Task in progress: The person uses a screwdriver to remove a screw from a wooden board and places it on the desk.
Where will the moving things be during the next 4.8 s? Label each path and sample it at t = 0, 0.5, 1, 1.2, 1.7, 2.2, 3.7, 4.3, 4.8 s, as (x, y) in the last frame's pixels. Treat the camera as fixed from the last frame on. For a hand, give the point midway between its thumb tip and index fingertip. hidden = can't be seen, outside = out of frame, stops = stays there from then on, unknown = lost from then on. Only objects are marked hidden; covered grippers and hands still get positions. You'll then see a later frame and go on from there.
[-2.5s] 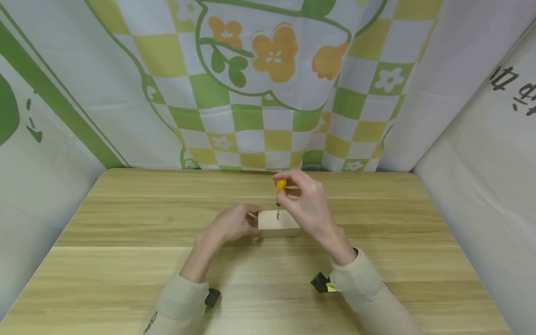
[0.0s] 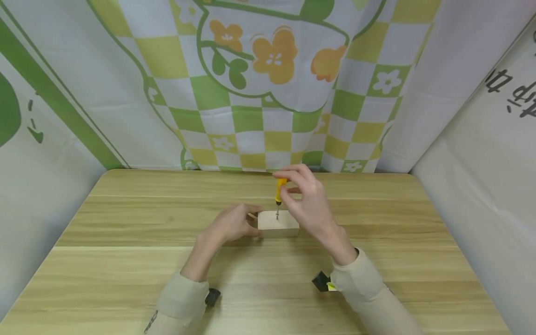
yellow-handled screwdriver: (279, 195) (280, 195) (280, 196) (281, 195) (284, 194) (291, 190) (319, 205) (325, 210) (326, 216)
left hand: (257, 220) (257, 220) (257, 220) (258, 220) (257, 220) (264, 211) (272, 217) stops
right hand: (270, 182) (271, 182) (271, 183) (270, 184) (275, 182) (284, 181) (313, 204) (319, 210) (320, 218)

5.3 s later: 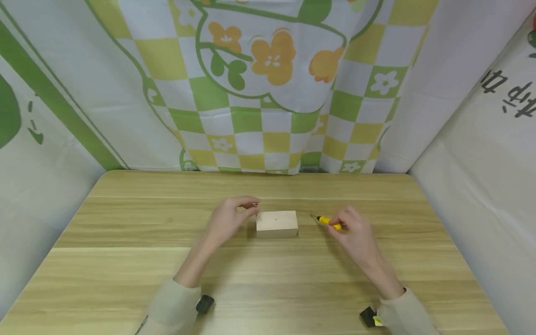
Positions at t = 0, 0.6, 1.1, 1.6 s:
yellow-handled screwdriver: (327, 221) (324, 230) stops
small metal screw: (256, 207) (249, 221) hidden hidden
left hand: (254, 206) (241, 222) (238, 232) (239, 230)
right hand: (321, 226) (315, 231) (309, 230) (307, 229)

